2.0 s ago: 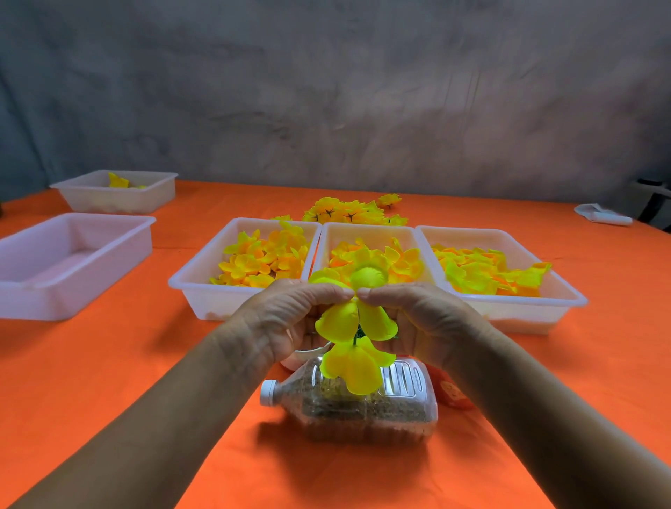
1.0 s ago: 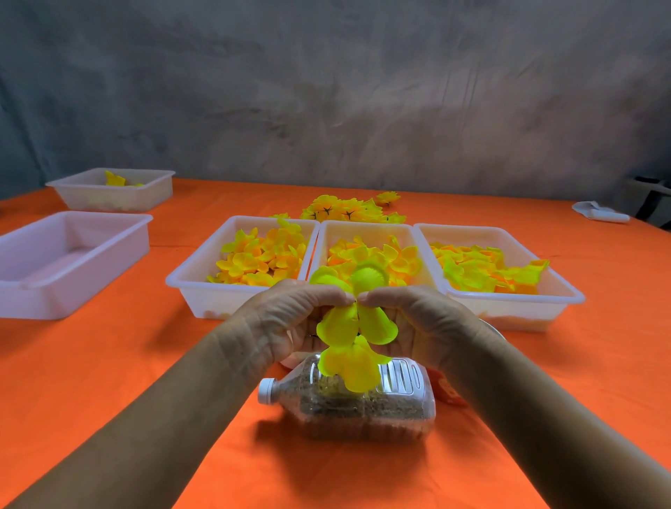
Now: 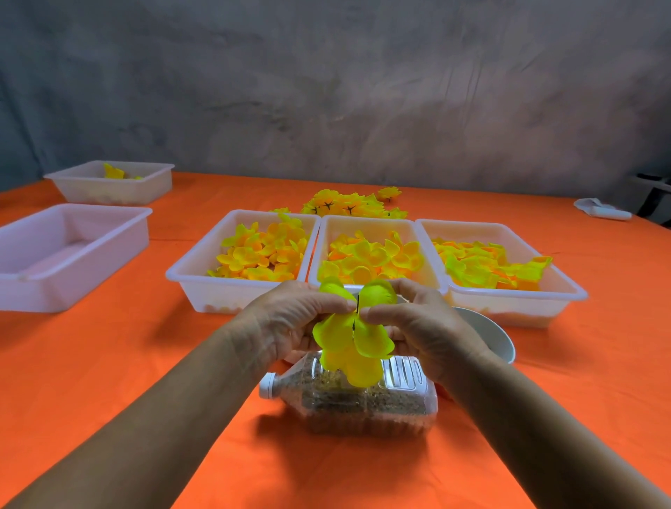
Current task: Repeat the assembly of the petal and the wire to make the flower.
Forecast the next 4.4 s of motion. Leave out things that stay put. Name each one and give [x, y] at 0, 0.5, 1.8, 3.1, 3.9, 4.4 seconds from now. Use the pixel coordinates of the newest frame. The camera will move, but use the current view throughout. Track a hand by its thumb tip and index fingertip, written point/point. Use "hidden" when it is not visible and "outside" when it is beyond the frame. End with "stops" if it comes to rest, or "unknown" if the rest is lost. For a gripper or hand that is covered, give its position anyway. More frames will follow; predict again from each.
yellow rounded four-lobed petal layer: [354, 320] [356, 326] [358, 336] [358, 332] [358, 337] [354, 341]
left hand: [358, 308]/[354, 303] [354, 319]/[349, 315] [352, 328]/[350, 321] [347, 342]/[345, 323] [348, 322]/[342, 330] [352, 331]/[352, 330]
right hand: [354, 312]/[361, 288] [355, 323]/[359, 303] [355, 327]/[364, 303] [359, 327]/[363, 314] [358, 336]/[351, 318] [358, 340]/[354, 324]

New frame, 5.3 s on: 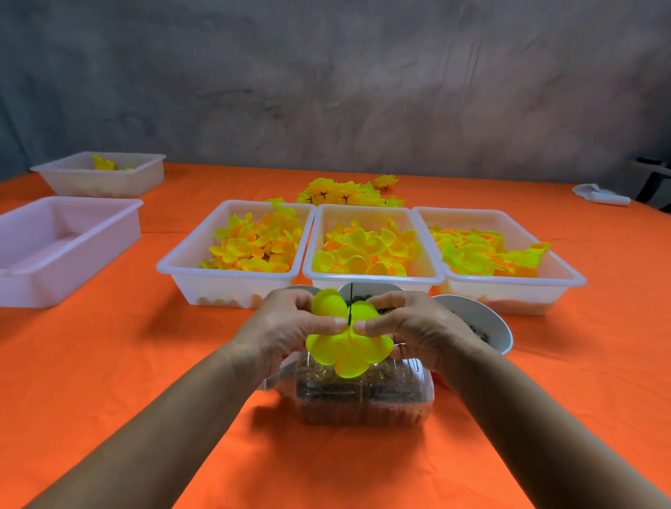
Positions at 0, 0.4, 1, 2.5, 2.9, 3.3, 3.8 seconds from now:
yellow rounded four-lobed petal layer: [349, 334] [347, 343] [344, 348] [353, 343] [351, 340] [354, 342] [351, 346]
yellow-green pointed four-lobed petal layer: hidden hidden hidden [468, 240] [470, 250] [472, 222] [411, 252]
left hand: [347, 326]/[338, 313] [345, 324]/[351, 316] [359, 328]/[353, 323] stops
right hand: [350, 332]/[353, 309] [350, 331]/[352, 307] [342, 331]/[351, 325] [466, 263]/[457, 262] [463, 270]/[456, 280] [476, 226]/[479, 218] [415, 254]/[417, 237]

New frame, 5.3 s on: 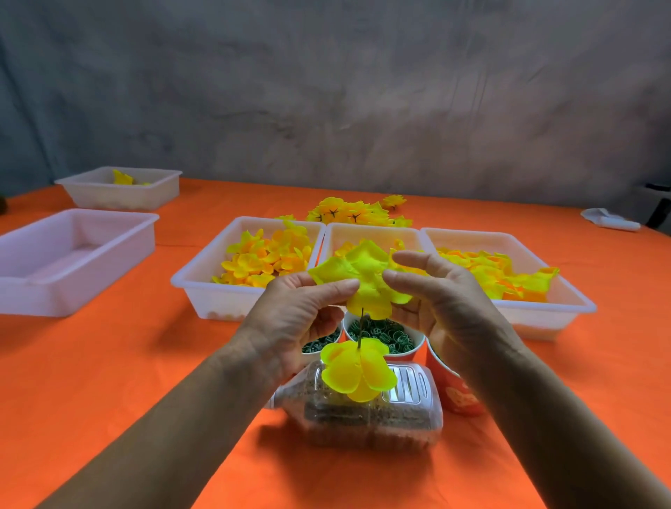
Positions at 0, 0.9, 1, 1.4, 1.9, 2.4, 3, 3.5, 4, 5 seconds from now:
yellow-green pointed four-lobed petal layer: [363, 277] [366, 291] [366, 291] [361, 302] [360, 305] [362, 304] [363, 308] [362, 308] [359, 313] [358, 324]
left hand: [363, 287]/[349, 285] [362, 280]/[357, 285] [361, 281]/[355, 284] [363, 299]/[363, 294] [359, 301]/[361, 299] [361, 305]/[362, 302] [367, 308]/[365, 306] [365, 308]/[361, 308] [362, 310]/[358, 306] [361, 324]/[359, 315]
right hand: [381, 277]/[383, 249] [364, 290]/[369, 267] [362, 290]/[365, 272] [357, 297]/[356, 281] [358, 305]/[358, 284] [360, 306]/[361, 286] [362, 313]/[359, 295] [361, 311]/[363, 298] [360, 310]/[352, 298] [359, 325]/[353, 310]

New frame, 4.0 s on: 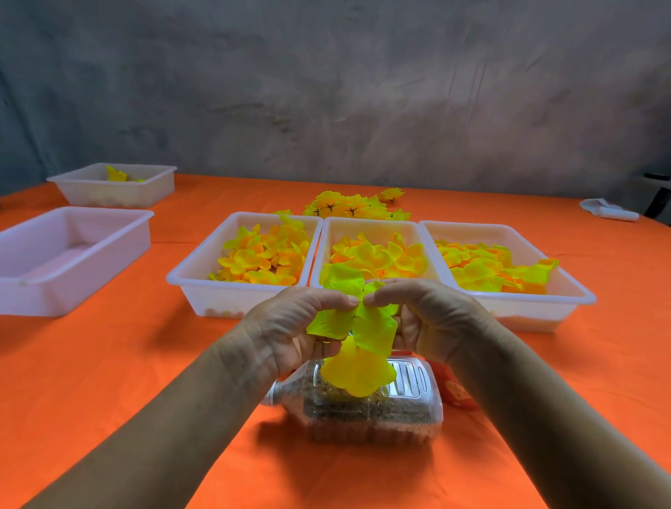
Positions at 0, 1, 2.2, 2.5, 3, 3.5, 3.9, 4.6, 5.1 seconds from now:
yellow-green pointed four-lobed petal layer: [358, 309] [357, 319] [355, 338] [355, 339] [356, 341] [355, 341] [356, 348] [356, 351] [366, 359]
left hand: [361, 305]/[357, 301] [359, 320]/[358, 311] [353, 322]/[354, 322] [354, 323]/[351, 325] [356, 331]/[355, 331] [356, 332]/[356, 330] [356, 337]/[351, 336] [351, 339]/[337, 333] [377, 345]/[368, 337]
right hand: [359, 306]/[351, 293] [358, 320]/[351, 305] [356, 337]/[358, 314] [355, 338]/[357, 316] [358, 340]/[359, 316] [359, 342]/[358, 320] [356, 345]/[359, 326] [365, 350]/[368, 338] [363, 346]/[366, 336]

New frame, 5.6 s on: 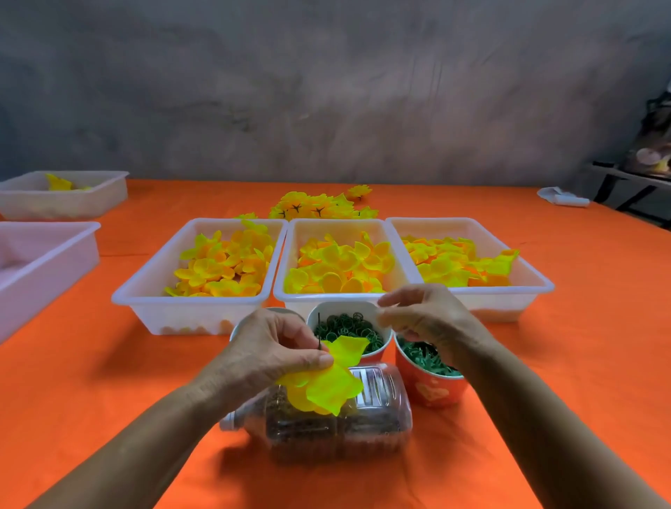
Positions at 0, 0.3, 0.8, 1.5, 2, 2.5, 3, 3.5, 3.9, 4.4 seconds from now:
yellow-green pointed four-lobed petal layer: [329, 374] [331, 371] [330, 369] [326, 368] [330, 368] [329, 368] [328, 371] [325, 376] [321, 376] [310, 375]
yellow-green pointed four-lobed petal layer: hidden hidden hidden [436, 265] [462, 250] [462, 242] [421, 252] [353, 299] [345, 288] [327, 278]
left hand: [333, 365]/[323, 360] [335, 362]/[322, 357] [335, 362]/[322, 355] [335, 360]/[323, 357] [336, 362]/[325, 359] [335, 361]/[324, 359] [332, 362]/[322, 359] [335, 359]/[327, 354] [332, 360]/[328, 350] [301, 291]/[304, 291]
right hand: [372, 317]/[375, 308] [442, 268]/[435, 263] [441, 282]/[439, 286] [443, 272]/[439, 275] [459, 252]/[467, 249] [463, 231]/[470, 234] [419, 252]/[428, 238] [357, 307]/[348, 279] [346, 295]/[351, 264] [329, 288]/[344, 259]

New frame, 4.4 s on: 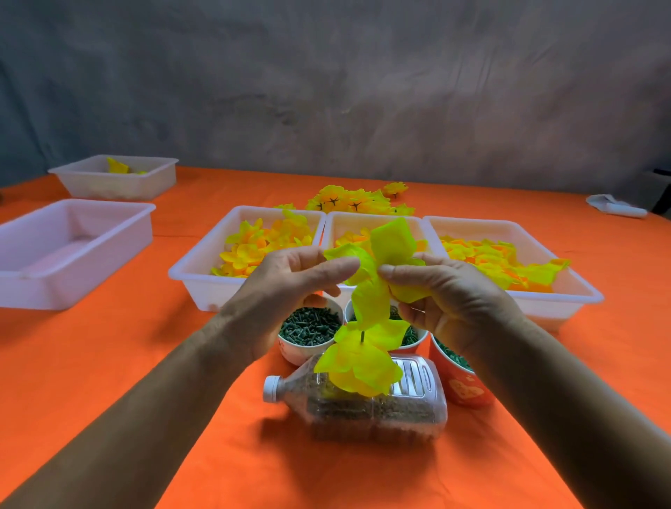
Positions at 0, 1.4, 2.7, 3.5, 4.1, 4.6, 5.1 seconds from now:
yellow-green pointed four-lobed petal layer: [377, 268] [365, 289] [366, 303] [367, 304] [365, 312] [364, 316] [365, 326]
left hand: [358, 276]/[353, 278] [360, 294]/[366, 290] [361, 306]/[370, 308] [365, 304]/[366, 301] [362, 315]/[367, 308] [364, 316]/[358, 308] [357, 326]/[348, 311]
right hand: [380, 277]/[392, 251] [360, 296]/[359, 274] [362, 309]/[353, 297] [364, 306]/[358, 299] [361, 311]/[353, 302] [363, 321]/[359, 303] [365, 325]/[372, 298]

